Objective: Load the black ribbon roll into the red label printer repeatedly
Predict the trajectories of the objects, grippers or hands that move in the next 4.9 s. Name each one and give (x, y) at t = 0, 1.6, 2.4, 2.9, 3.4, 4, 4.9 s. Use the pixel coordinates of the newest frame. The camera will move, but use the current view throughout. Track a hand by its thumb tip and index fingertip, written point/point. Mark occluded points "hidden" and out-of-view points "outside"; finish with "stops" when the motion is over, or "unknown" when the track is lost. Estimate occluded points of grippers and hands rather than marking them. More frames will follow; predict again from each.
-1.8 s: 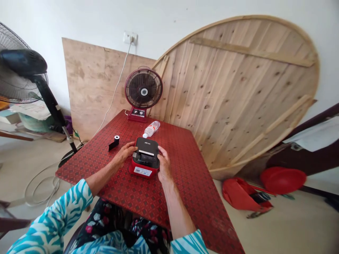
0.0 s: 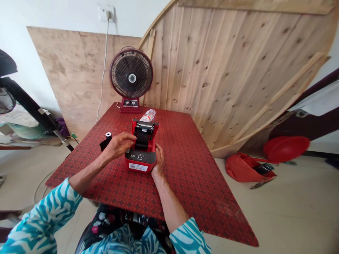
black ribbon roll with white core: (142, 142) (114, 125) (122, 127) stops
black ribbon roll with white core: (109, 138) (109, 138) (109, 138) (109, 138) (113, 132) (140, 140) (143, 145)
left hand: (133, 143)/(137, 139) (117, 128)/(116, 126) (123, 129)/(124, 127) (109, 141)/(109, 134) (112, 132)/(117, 126) (144, 144)/(145, 138) (144, 146)/(144, 144)

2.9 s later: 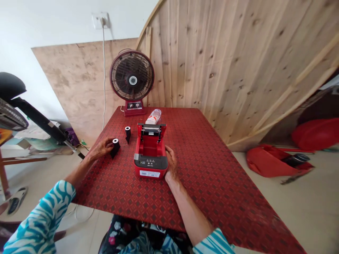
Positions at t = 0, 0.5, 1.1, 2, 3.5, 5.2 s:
black ribbon roll with white core: (115, 145) (118, 140) (148, 145) (152, 151) (150, 154) hidden
left hand: (116, 148)/(115, 141) (118, 141)/(122, 133) (152, 150)/(153, 142) (152, 152)/(152, 149) (144, 175)/(154, 174) (136, 157)/(138, 146)
right hand: (166, 151)/(163, 146) (165, 151)/(162, 145) (164, 150)/(160, 144) (165, 151)/(161, 144) (166, 126)/(161, 124) (167, 154)/(164, 149)

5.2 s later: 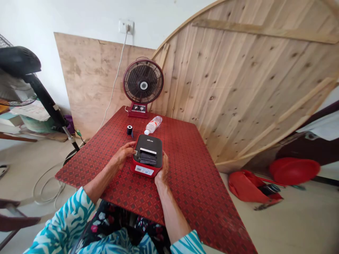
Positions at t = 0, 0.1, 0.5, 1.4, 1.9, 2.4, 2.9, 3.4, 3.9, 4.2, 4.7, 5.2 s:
black ribbon roll with white core: (129, 131) (129, 131) (129, 131) (129, 131) (129, 131) (129, 131) (129, 131) (129, 131) (129, 124) (125, 126) (145, 145) (145, 146)
black ribbon roll with white core: hidden hidden (148, 150) (150, 144) (149, 145) (143, 137) (121, 133) stops
left hand: (136, 152)/(139, 143) (136, 152)/(138, 143) (136, 153)/(139, 144) (146, 150)/(150, 148) (143, 149)/(147, 148) (137, 140)/(140, 133) (121, 135)/(117, 131) (125, 127)/(126, 124) (130, 126)/(128, 124) (126, 126)/(127, 124) (146, 147)/(149, 145) (148, 148)/(150, 147)

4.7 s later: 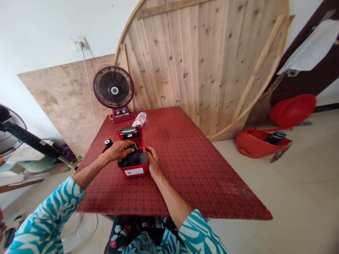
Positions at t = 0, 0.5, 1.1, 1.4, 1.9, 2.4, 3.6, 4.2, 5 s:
left hand: (133, 150)/(136, 146) (135, 150)/(138, 148) (120, 161)/(122, 154) (122, 159)/(124, 152) (134, 159)/(136, 153) (130, 156)/(134, 158) (132, 170)/(136, 169) (121, 149)/(120, 143) (127, 151)/(125, 142)
right hand: (148, 152)/(144, 147) (147, 151)/(144, 147) (148, 152)/(145, 148) (150, 152)/(148, 147) (150, 152)/(147, 147) (150, 152)/(147, 147) (144, 132)/(141, 130) (146, 149)/(145, 141) (146, 150)/(145, 139)

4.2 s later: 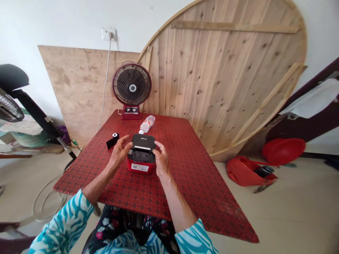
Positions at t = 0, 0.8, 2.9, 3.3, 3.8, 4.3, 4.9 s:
black ribbon roll with white core: hidden hidden (143, 146) (143, 144) (143, 142) (132, 133) (127, 132)
left hand: (131, 144)/(130, 138) (135, 147)/(134, 138) (131, 150)/(132, 141) (140, 148)/(145, 147) (142, 147)/(145, 143) (130, 136)/(130, 131) (127, 134)/(126, 131)

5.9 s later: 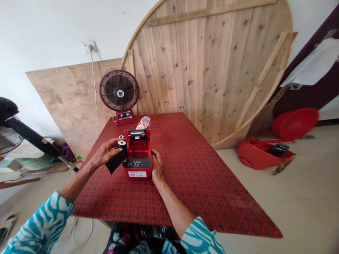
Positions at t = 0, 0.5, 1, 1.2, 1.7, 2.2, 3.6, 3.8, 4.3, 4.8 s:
black ribbon roll with white core: (122, 148) (138, 150) (138, 152) (139, 154) (138, 153) (138, 153) (138, 156) (139, 156) hidden hidden
left hand: (122, 149)/(123, 141) (138, 151)/(142, 148) (141, 153)/(141, 151) (140, 165)/(141, 160) (126, 132)/(125, 125) (130, 132)/(129, 126) (137, 167)/(138, 170) (136, 169)/(139, 172) (134, 175)/(140, 172) (129, 152)/(126, 144)
right hand: (153, 155)/(150, 150) (153, 155)/(149, 149) (153, 155)/(150, 150) (153, 155)/(150, 150) (153, 156)/(150, 150) (153, 155)/(150, 150) (145, 133)/(142, 126) (145, 134)/(143, 127) (148, 155)/(142, 156) (151, 158)/(144, 155)

